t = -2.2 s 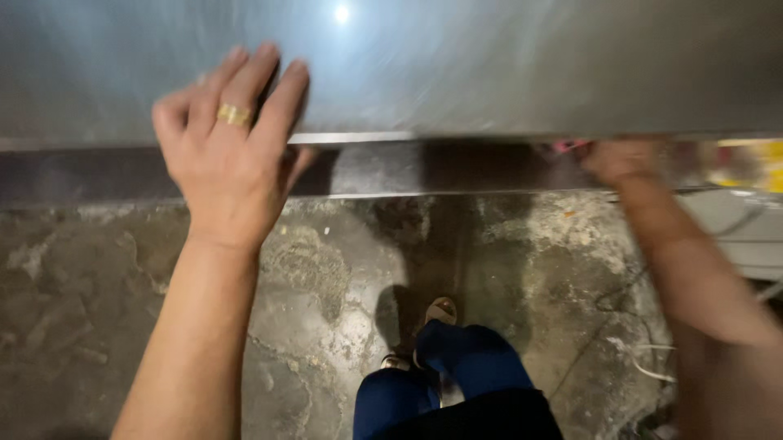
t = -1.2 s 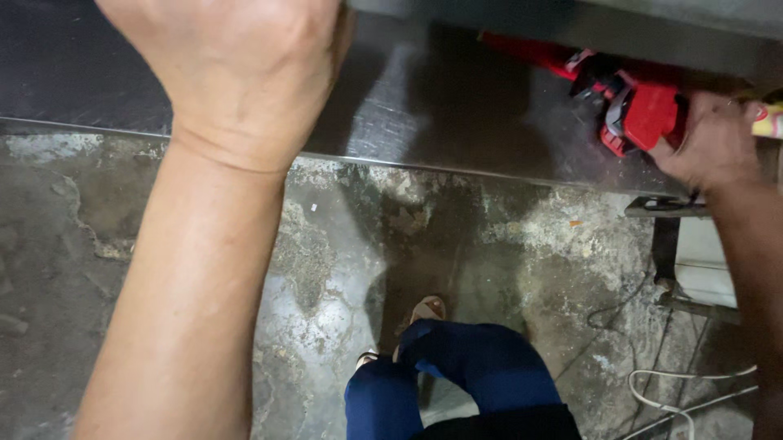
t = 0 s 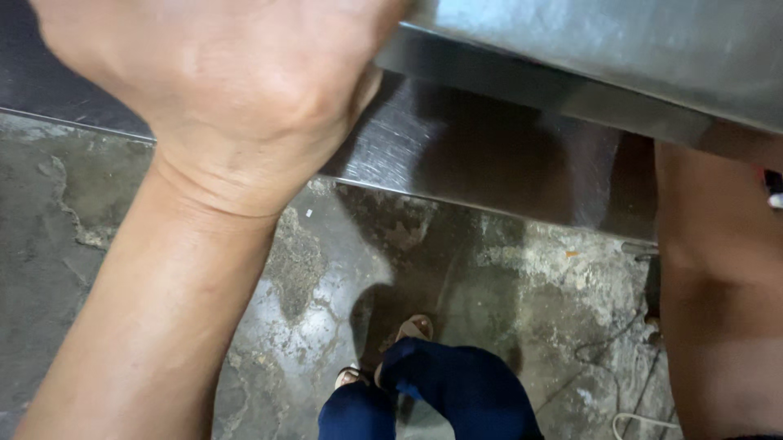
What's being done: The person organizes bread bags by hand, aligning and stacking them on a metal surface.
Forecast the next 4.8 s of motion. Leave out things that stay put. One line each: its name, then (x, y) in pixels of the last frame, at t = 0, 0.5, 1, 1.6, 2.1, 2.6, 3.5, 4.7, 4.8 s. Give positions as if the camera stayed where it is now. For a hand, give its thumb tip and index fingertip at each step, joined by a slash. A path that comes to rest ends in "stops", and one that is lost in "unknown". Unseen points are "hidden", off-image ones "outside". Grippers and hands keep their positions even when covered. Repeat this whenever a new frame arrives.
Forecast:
red loaf bread bag: hidden hidden (472, 134) (472, 134) (528, 166) (353, 285) outside outside outside
bunch of red bread bags: (498, 120) (445, 142) outside hidden hidden outside hidden hidden hidden
right hand: (549, 43)/(549, 6) (506, 124)/(490, 87) (427, 326)/(402, 312) unknown

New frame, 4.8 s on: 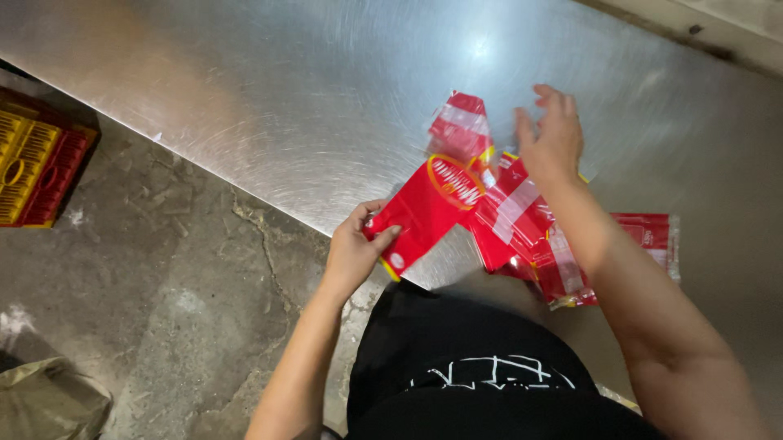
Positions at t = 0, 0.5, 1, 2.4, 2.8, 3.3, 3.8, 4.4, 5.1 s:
red loaf bread bag: (453, 181) (416, 169) (402, 133) (406, 137) stops
left hand: (398, 229)/(390, 203) (321, 124)/(356, 102) (365, 54)/(346, 25) (435, 213)/(441, 204) (439, 217)/(446, 212) (442, 218)/(448, 210) (441, 217)/(447, 209) (445, 219)/(451, 213) (443, 222)/(448, 217)
right hand: (511, 120)/(531, 89) (433, 190)/(438, 166) (440, 174)/(439, 166) (442, 211)/(445, 201) (449, 213)/(448, 205) (449, 217)/(448, 205) (450, 213)/(449, 202) (450, 215)/(451, 205) (465, 202)/(461, 205)

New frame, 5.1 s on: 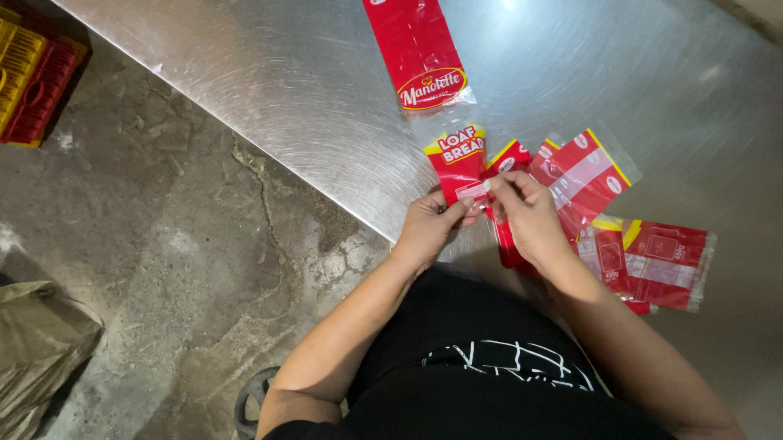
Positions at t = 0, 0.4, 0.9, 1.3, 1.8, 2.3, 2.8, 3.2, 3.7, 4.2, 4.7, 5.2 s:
red loaf bread bag: (437, 103) (435, 103) (427, 108) (410, 110) (410, 110) (410, 110) (448, 115) (471, 126) (476, 119) (504, 129) (497, 126) (494, 130)
red loaf bread bag: (575, 181) (575, 181) (575, 181) (575, 181) (627, 202) (600, 185) (503, 129) (514, 132) (511, 147) (508, 132) stops
small white sticker: (482, 188) (608, 192) (729, 301) outside outside stops
left hand: (469, 200)/(474, 195) (448, 206)/(445, 195) (480, 201)/(450, 160) (594, 178)/(582, 161) (605, 229)/(601, 190) (552, 169)/(563, 151) (416, 82)/(437, 71) (452, 118)/(444, 85) (461, 177)/(447, 162) (478, 184)/(486, 179) (482, 192)/(490, 166) (497, 213)/(506, 206)
right hand: (496, 182)/(491, 184) (607, 194)/(601, 195) (750, 354)/(750, 364) (760, 355)/(766, 357) (657, 206)/(658, 197) (686, 189)/(633, 156) (472, 186)/(501, 152) (510, 169)/(517, 164) (530, 166)/(519, 153) (527, 176)/(525, 159) (519, 187)/(539, 151) (527, 230)/(535, 216)

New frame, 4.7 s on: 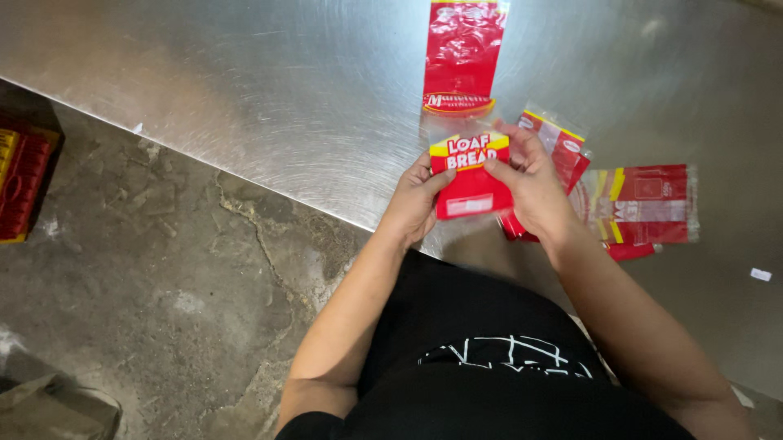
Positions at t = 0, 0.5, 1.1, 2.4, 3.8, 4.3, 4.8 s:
red loaf bread bag: (462, 112) (458, 115) (446, 118) (425, 123) (425, 137) stops
red loaf bread bag: (461, 110) (459, 111) (449, 113) (427, 117) (424, 132) stops
left hand: (454, 171)/(458, 146) (472, 189)/(480, 181) (480, 195)/(485, 184) (475, 190)/(474, 176) (476, 201)/(473, 185) (452, 189)/(456, 181) (451, 189)/(449, 179)
right hand: (489, 162)/(501, 126) (497, 195)/(502, 180) (496, 191)/(498, 182) (486, 189)/(489, 175) (487, 183)/(491, 180) (472, 192)/(474, 176) (471, 205)/(465, 195)

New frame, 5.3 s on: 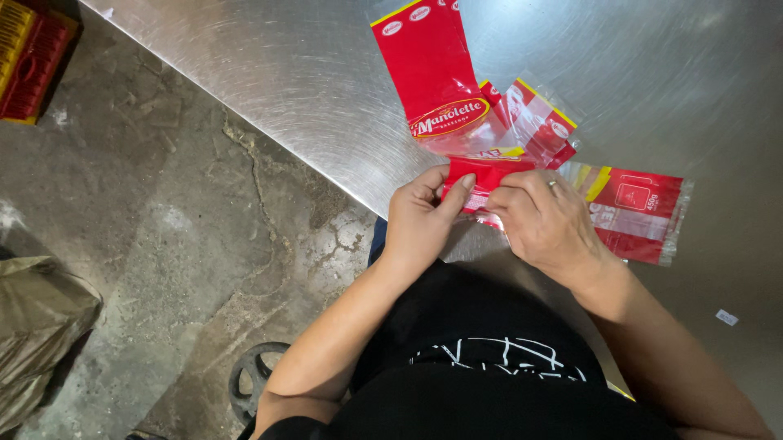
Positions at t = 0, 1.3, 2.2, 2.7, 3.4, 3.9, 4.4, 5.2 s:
red loaf bread bag: (450, 120) (439, 130) (422, 134) (419, 135) (427, 134) (433, 127) (445, 124) (438, 123)
red loaf bread bag: (450, 120) (439, 130) (422, 134) (419, 135) (427, 134) (433, 127) (445, 124) (438, 123)
red loaf bread bag: (533, 122) (533, 122) (544, 134) (486, 129) (436, 126) (418, 132) (435, 139) (434, 115)
left hand: (470, 181)/(473, 174) (410, 214)/(424, 209) (396, 216)/(404, 214) (419, 226)/(391, 194) (419, 225)/(400, 204) (431, 223)/(434, 211) (420, 210)/(442, 203) (436, 223)/(444, 210)
right hand: (495, 208)/(497, 200) (634, 250)/(630, 246) (613, 103)/(619, 94) (534, 92)/(537, 101) (535, 138)/(537, 97) (514, 152)/(507, 144) (473, 206)/(471, 203) (458, 69)/(472, 44)

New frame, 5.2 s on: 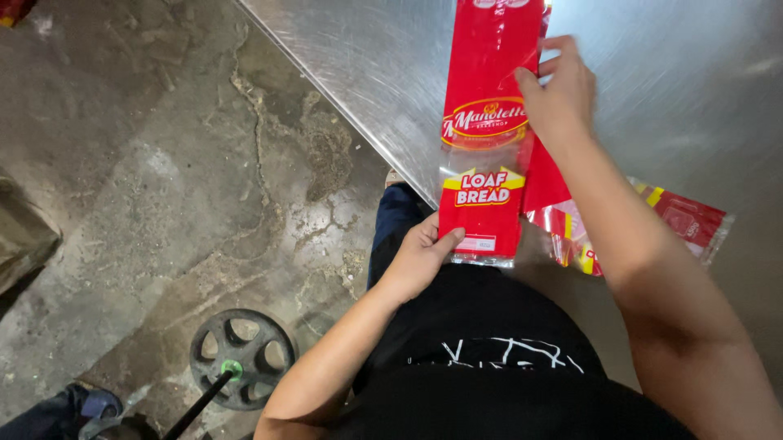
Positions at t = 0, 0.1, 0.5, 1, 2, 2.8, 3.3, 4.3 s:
red loaf bread bag: (485, 128) (484, 131) (482, 140) (472, 139) (474, 139) (473, 143) (474, 143) (474, 152)
red loaf bread bag: (485, 128) (484, 131) (482, 140) (472, 139) (474, 139) (473, 143) (474, 143) (474, 152)
red loaf bread bag: (488, 122) (483, 125) (481, 138) (473, 137) (480, 135) (480, 143) (482, 143) (478, 153)
left hand: (462, 230)/(471, 218) (464, 227)/(474, 214) (485, 226)/(495, 210) (489, 237)/(497, 222) (493, 235)/(499, 224) (503, 230)/(508, 217) (505, 234)/(508, 218) (510, 237)/(514, 223)
right hand: (518, 77)/(538, 53) (542, 96)/(558, 69) (507, 253)/(519, 228) (510, 249)/(525, 231) (554, 223)/(545, 221) (530, 234)/(534, 235) (531, 234)/(529, 233) (538, 236)/(540, 233)

